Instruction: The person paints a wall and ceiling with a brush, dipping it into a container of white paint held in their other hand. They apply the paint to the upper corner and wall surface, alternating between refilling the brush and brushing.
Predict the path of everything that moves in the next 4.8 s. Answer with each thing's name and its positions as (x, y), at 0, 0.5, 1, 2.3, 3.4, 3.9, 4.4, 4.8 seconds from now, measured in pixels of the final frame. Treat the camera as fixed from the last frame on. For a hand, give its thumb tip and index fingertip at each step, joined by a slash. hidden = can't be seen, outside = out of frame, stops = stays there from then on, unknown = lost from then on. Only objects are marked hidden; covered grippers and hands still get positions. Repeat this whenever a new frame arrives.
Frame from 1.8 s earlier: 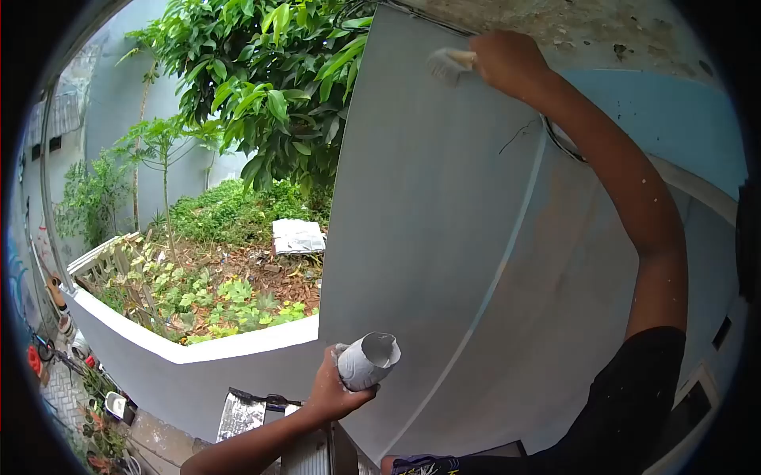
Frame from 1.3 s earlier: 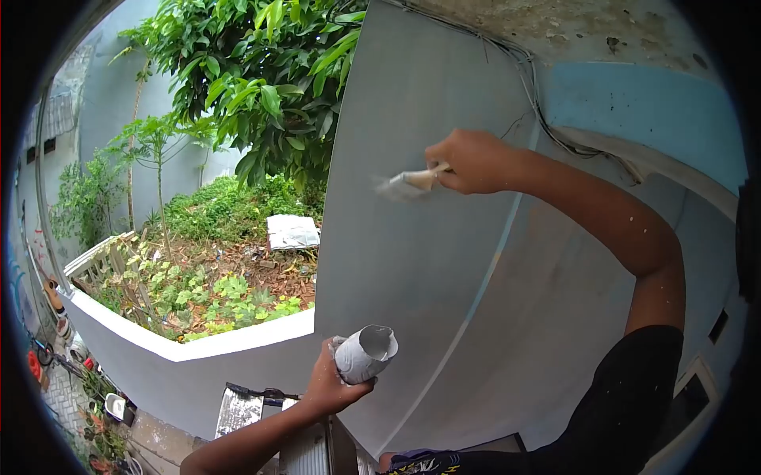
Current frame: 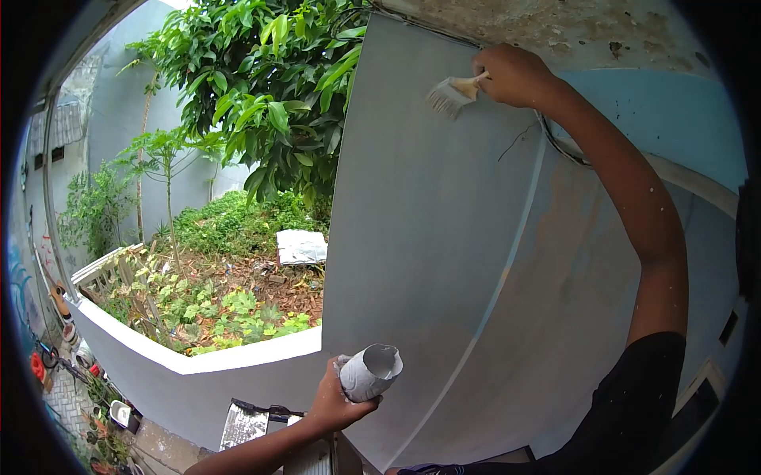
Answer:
wooden paintbrush with orange tip: (465, 87) (416, 73) (465, 65) (470, 179) (447, 286) hidden hidden hidden
paint-covered cut plastic container: (371, 372) (371, 371) (371, 372) (370, 372) (367, 369) (355, 365) stops
right hand: (481, 81)/(487, 75) (436, 84)/(439, 80) (484, 56)/(482, 47) (492, 178)/(491, 173) (471, 326)/(461, 323) outside outside outside

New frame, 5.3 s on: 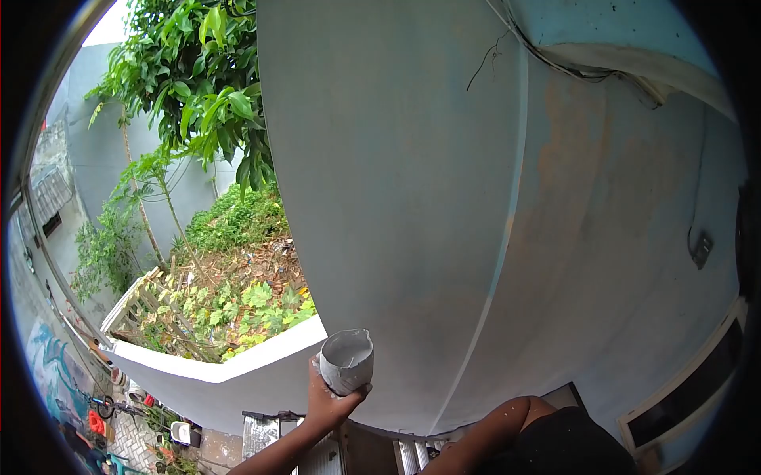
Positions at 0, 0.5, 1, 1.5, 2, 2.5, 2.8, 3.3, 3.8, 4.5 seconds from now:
wooden paintbrush with orange tip: hidden hidden (309, 366) (340, 315) (330, 337) (341, 330) (340, 330) (344, 341) (345, 309) (356, 309)
paint-covered cut plastic container: (346, 361) (346, 360) (347, 347) (334, 356) (330, 361) (337, 359) (341, 365) stops
right hand: outside outside (382, 394)/(362, 352) (373, 303)/(373, 289) (365, 339)/(365, 325) (378, 337)/(375, 320) (377, 328)/(378, 311) (393, 340)/(389, 323) (381, 298)/(377, 280) (386, 280)/(384, 265)

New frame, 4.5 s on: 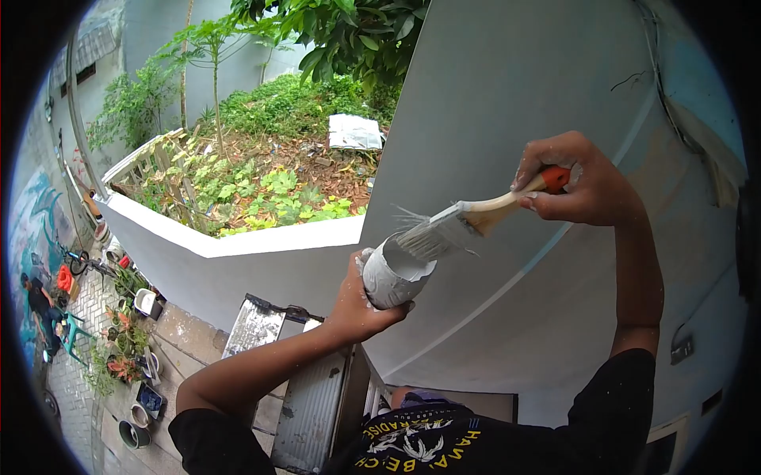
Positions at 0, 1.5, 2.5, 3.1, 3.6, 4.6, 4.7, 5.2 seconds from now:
wooden paintbrush with orange tip: (480, 214) (447, 220) (458, 209) (565, 138) (652, 39) (618, 13) outside (613, 8)
right hand: (529, 198)/(530, 184) (485, 208)/(489, 194) (497, 209)/(508, 190) (596, 166)/(598, 151) (669, 73)/(670, 56) (633, 13)/(635, 15) outside (626, 17)/(630, 16)

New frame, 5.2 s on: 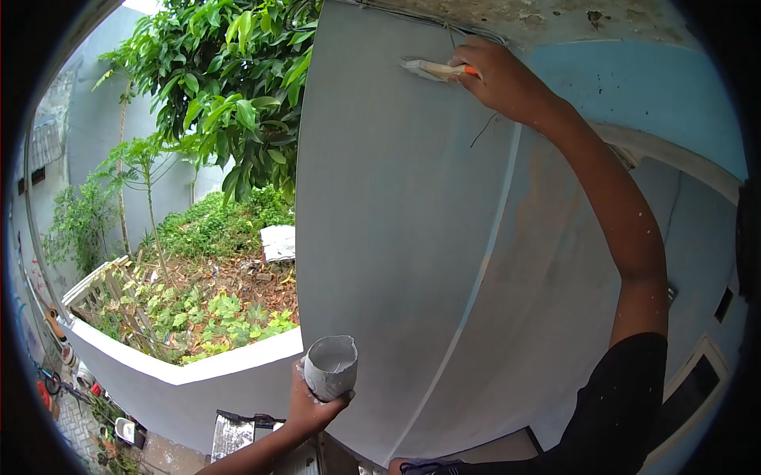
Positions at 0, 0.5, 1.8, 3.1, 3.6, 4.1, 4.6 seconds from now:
wooden paintbrush with orange tip: (442, 71) (435, 37) (446, 40) hidden (437, 133) (458, 71) (468, 62)
right hand: (456, 74)/(461, 68) (453, 43)/(457, 35) (467, 65)/(464, 56) (410, 467)/(334, 458) (480, 181)/(470, 161) (491, 81)/(484, 79) (499, 67)/(499, 68)

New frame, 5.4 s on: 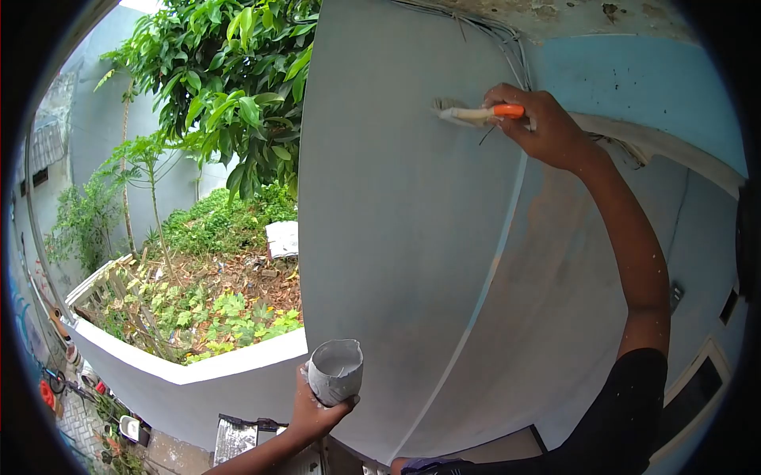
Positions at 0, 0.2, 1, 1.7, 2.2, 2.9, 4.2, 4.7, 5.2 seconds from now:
wooden paintbrush with orange tip: (473, 115) (480, 80) (461, 121) (487, 47) (474, 177) (446, 189) (470, 58) (428, 282) (457, 83)
right hand: (496, 120)/(492, 108) (501, 88)/(489, 74) (486, 143)/(477, 128) (506, 67)/(497, 52) (496, 175)/(488, 167) (466, 215)/(458, 206) (483, 89)/(476, 75) (444, 296)/(441, 289) (466, 111)/(459, 97)

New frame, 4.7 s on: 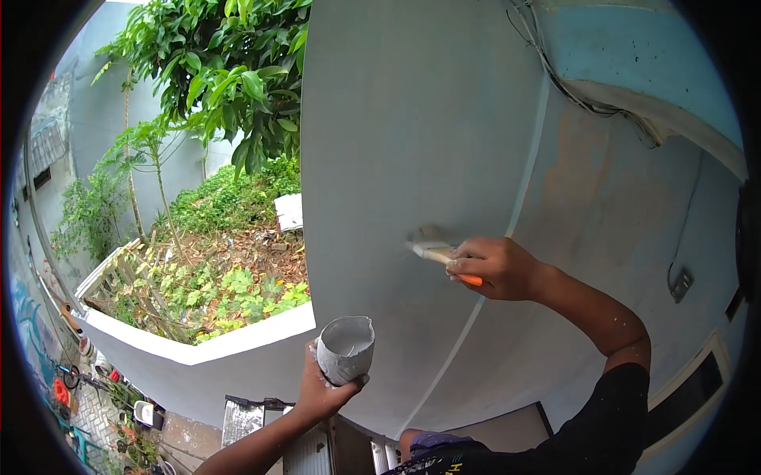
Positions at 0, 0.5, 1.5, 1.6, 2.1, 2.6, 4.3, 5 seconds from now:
wooden paintbrush with orange tip: (440, 254) (470, 42) (446, 70) (423, 144) (410, 129) (391, 222) hidden (408, 79)
right hand: (457, 269)/(454, 262) (479, 72)/(472, 57) (452, 100)/(446, 88) (428, 178)/(425, 167) (427, 123)/(420, 112) (397, 261)/(394, 253) (416, 34)/(419, 19) (425, 89)/(424, 73)

